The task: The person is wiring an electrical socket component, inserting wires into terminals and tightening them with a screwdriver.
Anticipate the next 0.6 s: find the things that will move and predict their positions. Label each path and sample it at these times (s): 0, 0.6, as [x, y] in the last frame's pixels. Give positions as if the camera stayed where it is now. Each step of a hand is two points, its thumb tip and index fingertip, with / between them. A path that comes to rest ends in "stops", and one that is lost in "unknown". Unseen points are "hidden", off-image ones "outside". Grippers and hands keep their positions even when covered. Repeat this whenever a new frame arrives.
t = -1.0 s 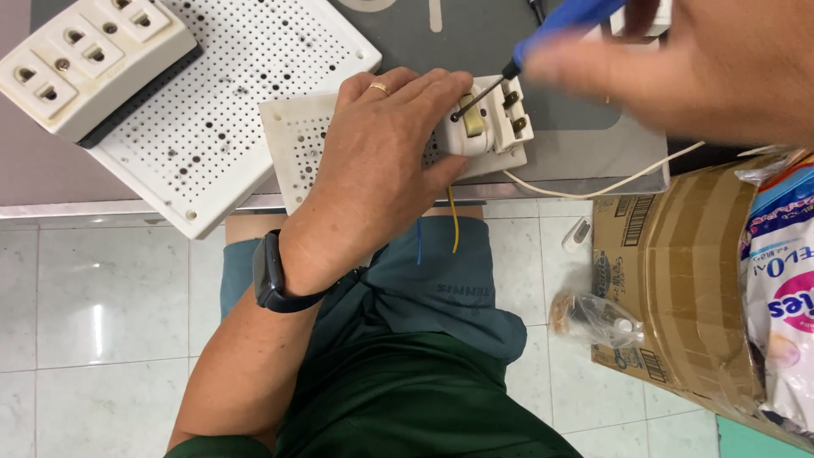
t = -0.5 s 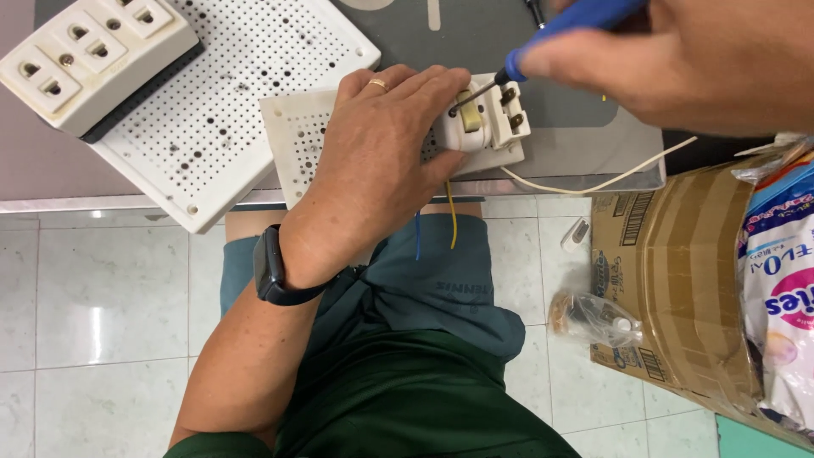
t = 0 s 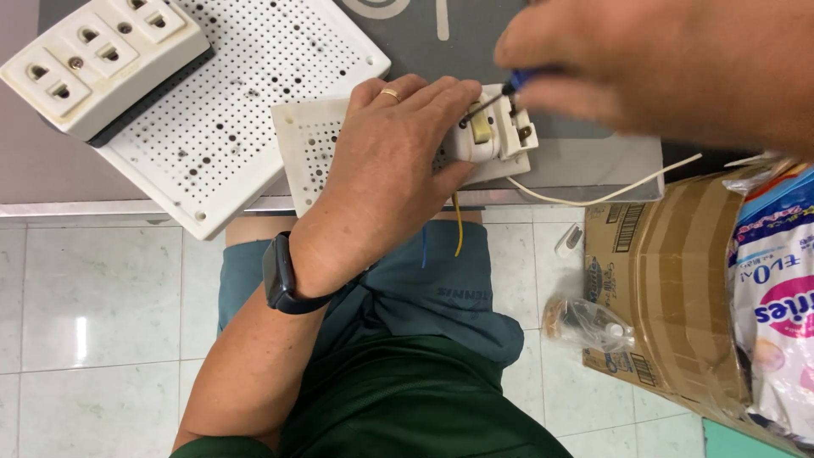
blue-handled screwdriver: [524, 79] [557, 76]
right hand: [525, 96]/[527, 56] [548, 112]/[563, 64]

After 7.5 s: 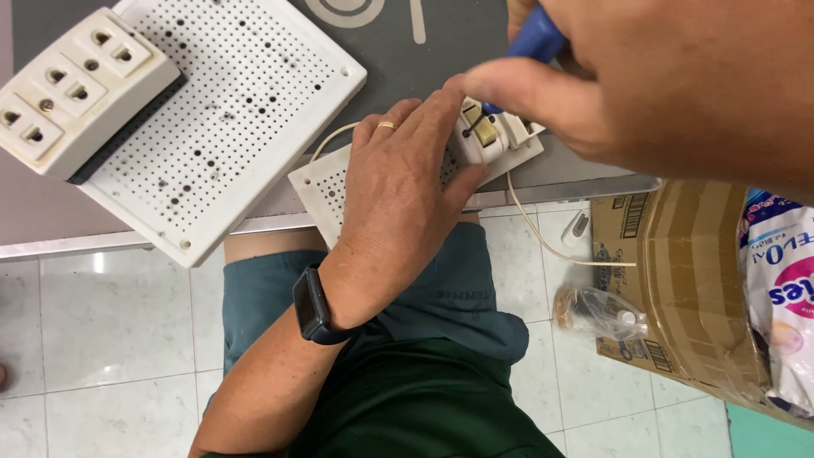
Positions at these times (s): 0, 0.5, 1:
left hand: [478, 170]/[461, 84] [484, 168]/[465, 81] [467, 159]/[446, 58]

